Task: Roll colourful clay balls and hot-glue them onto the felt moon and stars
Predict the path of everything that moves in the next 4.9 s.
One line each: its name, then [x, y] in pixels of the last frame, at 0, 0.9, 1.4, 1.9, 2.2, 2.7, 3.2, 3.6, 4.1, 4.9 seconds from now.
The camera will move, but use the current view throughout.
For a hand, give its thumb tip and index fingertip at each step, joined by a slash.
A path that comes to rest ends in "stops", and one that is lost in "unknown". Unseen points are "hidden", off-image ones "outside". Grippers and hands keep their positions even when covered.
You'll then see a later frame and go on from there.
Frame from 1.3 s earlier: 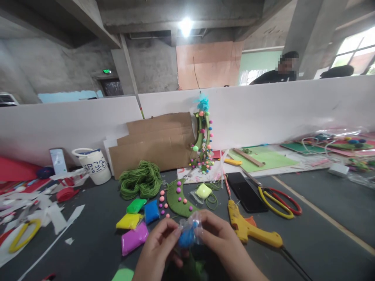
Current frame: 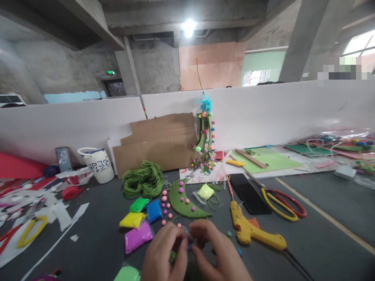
clear plastic wrapper: [187, 235] [195, 247] [192, 233] [200, 233] [189, 236] [189, 231] [196, 237] [188, 236] [186, 238] [190, 258]
blue clay lump: [189, 245] [193, 249] [195, 241] [197, 233] [188, 233] [189, 235] [188, 236] [184, 233] [192, 231] [205, 236]
left hand: [183, 239]/[187, 246] [181, 248]/[185, 268] [185, 246]/[187, 260] [187, 251]/[189, 276] [182, 230]/[179, 228] [185, 235]/[188, 236] [180, 230]/[181, 243] [179, 222]/[177, 232] [181, 224]/[180, 233] [184, 226]/[185, 230]
right hand: [198, 249]/[189, 232] [199, 226]/[201, 233] [196, 246]/[195, 259] [209, 211]/[214, 225] [198, 232]/[198, 228] [196, 238]/[193, 238] [203, 218]/[204, 228] [201, 244]/[193, 245] [197, 232]/[194, 228] [191, 235]/[193, 242]

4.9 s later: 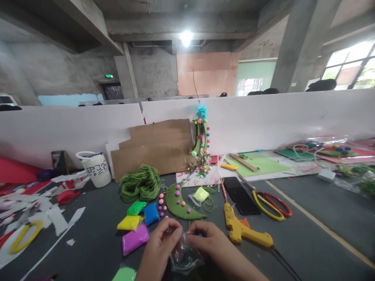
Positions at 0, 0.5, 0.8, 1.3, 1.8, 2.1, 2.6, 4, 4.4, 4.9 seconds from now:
clear plastic wrapper: [185, 254] [301, 274] outside hidden hidden hidden hidden hidden hidden hidden
blue clay lump: [200, 235] [267, 222] [183, 236] [183, 233] [182, 231] [181, 229] [177, 223] [161, 217] [167, 221] [162, 217]
small blue clay ball: hidden hidden hidden hidden hidden [199, 211] hidden [156, 253] hidden hidden
left hand: [181, 225]/[181, 230] [175, 220]/[177, 224] [180, 226]/[184, 227] [184, 232]/[182, 231] [192, 232]/[190, 246] [185, 217]/[186, 232] [179, 225]/[177, 233] [155, 211]/[167, 213] stops
right hand: [186, 234]/[189, 240] [219, 215]/[208, 220] [188, 240]/[178, 232] [190, 237]/[185, 232] [190, 244]/[189, 253] [200, 218]/[196, 222] [176, 260]/[168, 243] [163, 278]/[154, 259] outside/[150, 261] [159, 274]/[153, 254]

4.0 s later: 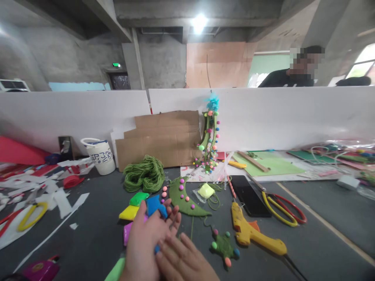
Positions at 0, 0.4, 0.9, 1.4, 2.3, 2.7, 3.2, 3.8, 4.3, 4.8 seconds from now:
blue clay lump: [163, 211] [169, 215] [165, 211] [171, 214] [169, 214] [168, 214] [169, 215] [172, 217] [168, 216] [174, 220]
small blue clay ball: [157, 249] hidden hidden hidden [166, 241] [168, 240] [163, 244] [166, 244] [162, 245] [161, 248]
left hand: [157, 205]/[170, 207] [159, 204]/[174, 206] [157, 207]/[172, 208] [159, 207]/[173, 204] [157, 206]/[171, 204] [158, 215]/[173, 201] [159, 206]/[173, 209] [164, 213]/[174, 207] [167, 213]/[172, 208] [165, 207]/[176, 211]
right hand: [164, 277]/[155, 255] [154, 280]/[150, 256] [160, 272]/[154, 250] [161, 268]/[157, 246] outside/[162, 239] outside/[167, 232] outside/[159, 245] outside/[162, 238] outside/[162, 238] [165, 274]/[156, 249]

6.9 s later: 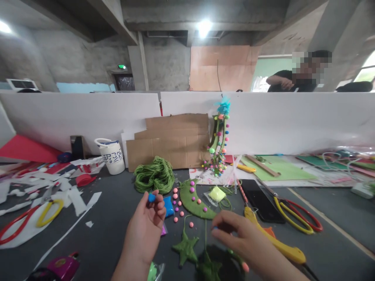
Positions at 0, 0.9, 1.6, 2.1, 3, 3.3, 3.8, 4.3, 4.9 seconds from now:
blue clay lump: [152, 198] [152, 199] [209, 229] [206, 232] [198, 225] [186, 216] [179, 211] [185, 215] [187, 216]
left hand: [152, 196]/[157, 194] [152, 196]/[153, 195] [208, 221]/[208, 230] [207, 225]/[207, 230] [190, 212]/[201, 212] [177, 205]/[189, 206] [172, 206]/[186, 204] [171, 203]/[187, 204] [172, 204]/[188, 207]
right hand: [214, 230]/[214, 234] [172, 228]/[168, 228] [207, 229]/[204, 233] [207, 233]/[205, 232] [197, 258]/[185, 250] [184, 265]/[174, 243] [186, 266]/[175, 245] [184, 275]/[174, 247] [183, 272]/[174, 246]

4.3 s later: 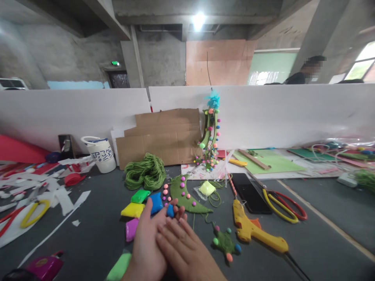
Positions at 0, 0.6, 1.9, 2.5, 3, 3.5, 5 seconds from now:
right hand: [163, 269]/[156, 243] [163, 266]/[156, 241] [165, 273]/[159, 243] [164, 272]/[158, 240] [162, 275]/[158, 239] [166, 275]/[159, 242] outside/[166, 229]

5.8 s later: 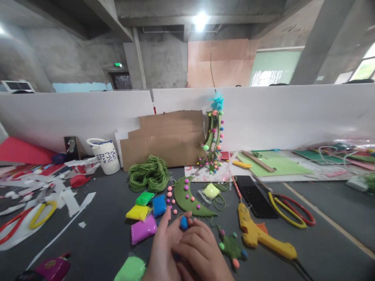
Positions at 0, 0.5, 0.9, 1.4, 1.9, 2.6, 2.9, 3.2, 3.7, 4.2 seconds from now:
blue clay lump: [184, 223] [152, 203] [143, 200] [138, 200] [137, 200] [154, 205] [168, 213] [174, 215] [168, 211] [165, 210]
small blue clay ball: [191, 223] [203, 215] [189, 221] [172, 227] [168, 228] [163, 231] [162, 241] [165, 241] [162, 243] [159, 244]
left hand: [176, 209]/[189, 212] [144, 196]/[157, 193] [132, 194]/[146, 190] [127, 195]/[139, 191] [137, 197]/[139, 189] [155, 200]/[159, 199] [161, 205]/[170, 207] [161, 205]/[174, 206] [157, 203]/[172, 205] [156, 202]/[171, 206]
right hand: [178, 260]/[173, 252] [198, 218]/[201, 214] [200, 210]/[203, 223] [176, 232]/[167, 226] [166, 230]/[165, 229] [165, 232]/[158, 230] [159, 273]/[157, 237] outside/[160, 236] [163, 280]/[155, 246] [163, 279]/[153, 247]

